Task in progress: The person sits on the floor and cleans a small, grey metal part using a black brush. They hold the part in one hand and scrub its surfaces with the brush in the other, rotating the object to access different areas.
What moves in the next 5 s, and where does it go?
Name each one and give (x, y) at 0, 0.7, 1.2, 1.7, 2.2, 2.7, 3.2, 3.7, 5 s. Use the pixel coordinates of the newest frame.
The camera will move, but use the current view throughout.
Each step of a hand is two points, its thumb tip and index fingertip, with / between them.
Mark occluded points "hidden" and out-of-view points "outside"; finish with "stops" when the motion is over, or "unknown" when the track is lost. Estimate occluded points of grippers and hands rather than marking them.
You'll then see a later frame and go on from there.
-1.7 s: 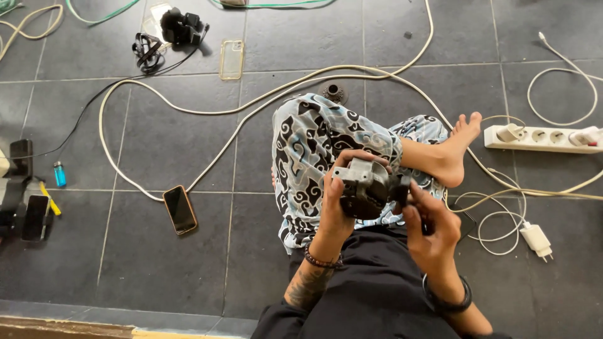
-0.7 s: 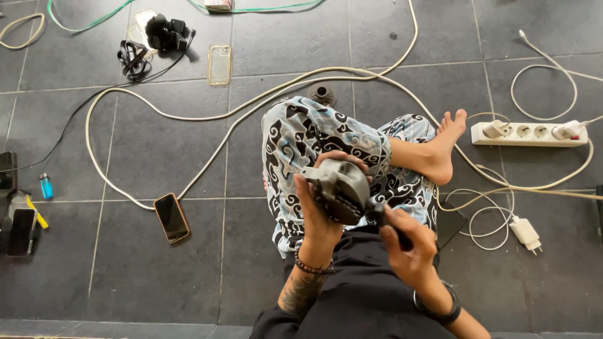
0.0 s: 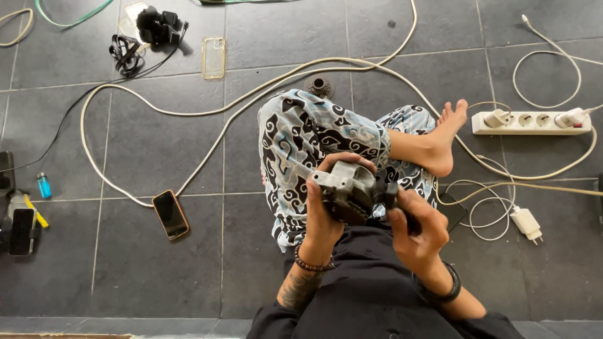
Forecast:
grey metal part: (347, 191) (322, 179) (327, 188) (347, 200) (347, 197) (343, 186) (340, 186) (348, 185) (348, 190)
black brush: (398, 203) (371, 221) (383, 211) (399, 211) (390, 208) (384, 208) (381, 205) (396, 196) (403, 193)
left hand: (311, 182)/(357, 160) (273, 167)/(312, 146) (279, 179)/(333, 154) (319, 213)/(361, 161) (334, 223)/(356, 160) (355, 206)/(343, 156) (353, 209)/(337, 156) (339, 196)/(349, 155) (336, 199)/(354, 158)
right hand: (395, 210)/(400, 196) (368, 223)/(368, 211) (381, 217)/(384, 202) (396, 217)/(401, 205) (392, 212)/(387, 201) (376, 204)/(374, 193) (372, 204)/(370, 192) (390, 197)/(388, 181) (404, 200)/(407, 182)

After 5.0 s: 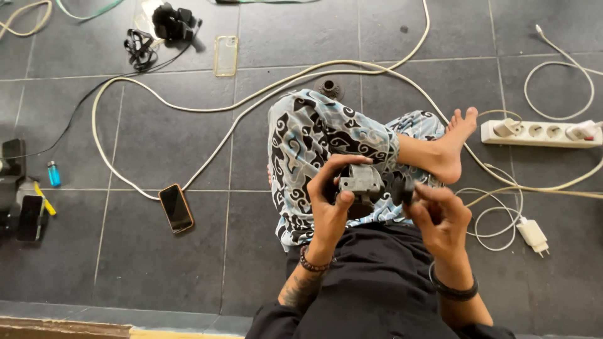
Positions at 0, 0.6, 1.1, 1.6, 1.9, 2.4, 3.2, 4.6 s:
grey metal part: (360, 187) (360, 186) (355, 184) (357, 180) (355, 182) (357, 181) (356, 181) (328, 189)
black brush: (412, 196) (419, 196) (417, 185) (396, 204) (394, 205) (406, 198) (397, 199) (376, 211)
left hand: (348, 194)/(366, 157) (354, 194)/(366, 159) (346, 192)/(360, 152) (359, 195)/(358, 154) (357, 198)/(355, 155) (363, 200)/(359, 155) (348, 194)/(357, 153) (297, 154)/(333, 150)
right hand: (412, 203)/(416, 185) (421, 203)/(426, 195) (414, 191)/(422, 178) (390, 202)/(391, 192) (387, 201)/(387, 193) (399, 199)/(406, 191) (390, 199)/(393, 188) (367, 214)/(366, 196)

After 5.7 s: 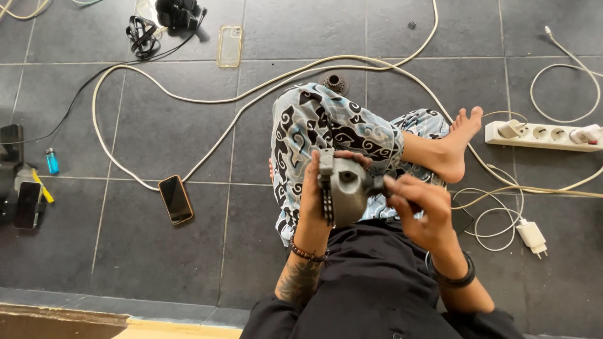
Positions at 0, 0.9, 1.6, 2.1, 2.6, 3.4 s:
grey metal part: (343, 188) (337, 182) (340, 184) (347, 190) (339, 194) (349, 201)
black brush: (392, 190) (381, 208) (386, 208) (395, 192) (388, 201) (399, 207)
left hand: (317, 151)/(353, 154) (333, 196)/(350, 150) (360, 207)/(351, 158) (364, 220)/(360, 167) (333, 225)/(356, 169) (325, 201)/(363, 176)
right hand: (387, 194)/(381, 183) (374, 212)/(372, 201) (387, 209)/(379, 209) (395, 195)/(392, 190) (388, 204)/(383, 194) (403, 215)/(405, 201)

